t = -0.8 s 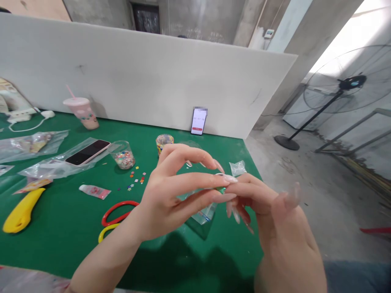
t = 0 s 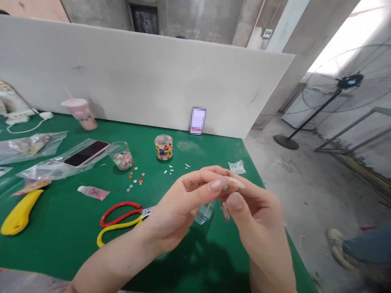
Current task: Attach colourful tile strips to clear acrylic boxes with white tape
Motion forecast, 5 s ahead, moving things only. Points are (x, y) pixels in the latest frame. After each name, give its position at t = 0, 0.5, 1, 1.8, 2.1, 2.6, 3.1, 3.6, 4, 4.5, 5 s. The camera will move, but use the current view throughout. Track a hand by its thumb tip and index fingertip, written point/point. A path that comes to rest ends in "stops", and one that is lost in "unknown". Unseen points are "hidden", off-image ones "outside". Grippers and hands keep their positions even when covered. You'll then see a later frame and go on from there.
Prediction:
small green star tile: (225, 188) (225, 186) (224, 189) (221, 193) (218, 196) (219, 197) (218, 203) (216, 210) hidden hidden hidden
left hand: (232, 178)/(239, 191) (230, 179)/(235, 191) (240, 191)/(238, 192) (222, 178)/(230, 189) (219, 175)/(231, 189) (221, 176)/(234, 208) (225, 184)/(240, 207) (225, 186)/(228, 218) (213, 181)/(213, 227) (219, 182)/(216, 223) (224, 188)/(209, 238)
right hand: (220, 187)/(209, 211) (213, 185)/(216, 215) (225, 174)/(219, 208) (223, 175)/(210, 202) (222, 187)/(201, 199) (213, 201)/(208, 201) (221, 197)/(213, 208) (194, 209)/(209, 211) (205, 220)/(196, 211) (203, 216)/(194, 210) (199, 225)/(194, 218)

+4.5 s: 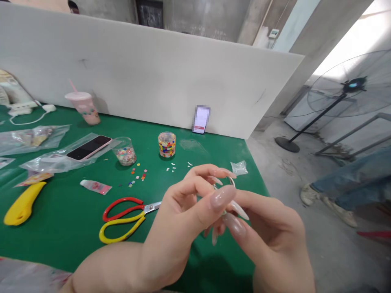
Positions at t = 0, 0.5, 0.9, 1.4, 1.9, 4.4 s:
left hand: (239, 180)/(230, 221) (242, 186)/(224, 236) (242, 190)/(220, 240) (244, 189)/(221, 237) (273, 200)/(236, 247) (248, 247)/(237, 208)
right hand: (215, 213)/(206, 208) (211, 222)/(208, 215) (218, 220)/(214, 217) (215, 225)/(217, 204) (216, 229)/(219, 218) (250, 231)/(235, 236)

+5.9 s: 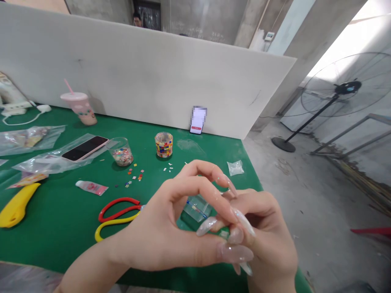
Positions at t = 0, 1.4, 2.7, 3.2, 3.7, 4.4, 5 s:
small green star tile: (224, 234) (229, 220) (233, 249) (234, 268) (229, 238) (225, 210) (224, 217)
left hand: (245, 260)/(228, 237) (231, 222)/(230, 198) (192, 230)/(245, 226) unknown
right hand: (221, 233)/(215, 230) (226, 213)/(219, 217) (237, 231)/(227, 242) (243, 266)/(224, 243) (241, 208)/(207, 232) (227, 193)/(215, 229) (227, 201)/(212, 245)

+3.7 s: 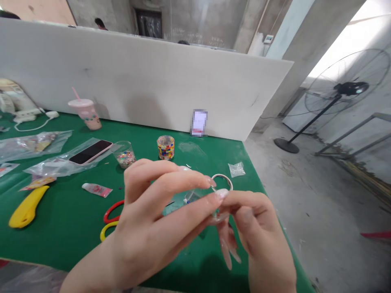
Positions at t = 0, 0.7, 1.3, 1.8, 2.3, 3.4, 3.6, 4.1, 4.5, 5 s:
small green star tile: (225, 230) (222, 206) (220, 212) (184, 274) (201, 274) hidden hidden hidden hidden hidden
clear acrylic box with tile strip: (193, 198) (193, 198) (193, 198) (193, 198) (197, 203) (209, 213) (209, 212) (216, 212) (218, 219) (219, 222)
right hand: (235, 203)/(206, 226) (223, 190)/(213, 224) (222, 197)/(211, 238) (175, 200)/(160, 180) (184, 214)/(185, 213) (235, 159)/(222, 194) (242, 152)/(228, 193) (247, 154)/(232, 195) (250, 153)/(235, 197) (245, 152)/(230, 197)

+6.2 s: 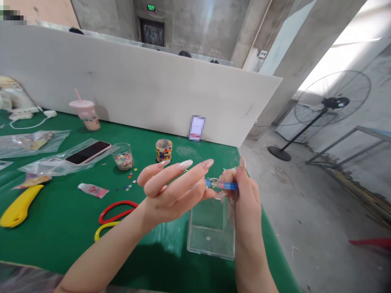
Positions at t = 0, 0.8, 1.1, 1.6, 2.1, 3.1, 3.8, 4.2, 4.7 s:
clear acrylic box with tile strip: (212, 218) (211, 206) (212, 206) (213, 208) (215, 210) (216, 214) (214, 215) (220, 220) (222, 223)
left hand: (210, 195)/(203, 185) (214, 184)/(209, 178) (215, 177)/(209, 170) (220, 179)/(213, 177) (218, 171)/(219, 177) (226, 196)/(220, 183) (223, 198)/(218, 186) (222, 195)/(218, 191) (221, 200)/(216, 200)
right hand: (242, 158)/(227, 200) (242, 155)/(227, 190) (246, 156)/(228, 189) (255, 163)/(230, 197) (256, 161)/(231, 196) (269, 177)/(238, 211) (262, 175)/(237, 210) (261, 175)/(243, 213) (259, 177)/(245, 214)

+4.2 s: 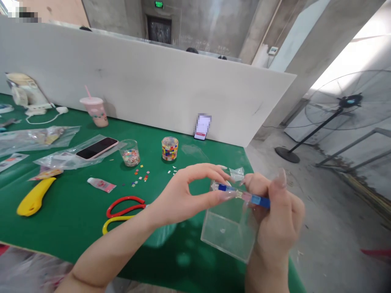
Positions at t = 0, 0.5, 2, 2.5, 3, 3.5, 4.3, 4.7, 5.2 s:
clear acrylic box with tile strip: (231, 221) (233, 225) (233, 222) (234, 224) (233, 226) (231, 221) (233, 224) (235, 227) (234, 229)
left hand: (233, 195)/(228, 191) (233, 200)/(226, 200) (227, 187)/(231, 196) (230, 215)/(226, 196) (228, 209)/(223, 203) (231, 215)/(226, 199) (220, 210)/(223, 199) (223, 211)/(225, 204) (225, 202)/(225, 206)
right hand: (277, 176)/(255, 215) (275, 178)/(257, 216) (260, 169)/(259, 212) (259, 171)/(260, 215) (258, 176)/(262, 217) (256, 172)/(258, 212) (250, 172)/(253, 212) (254, 173)/(256, 214) (254, 176)/(257, 217)

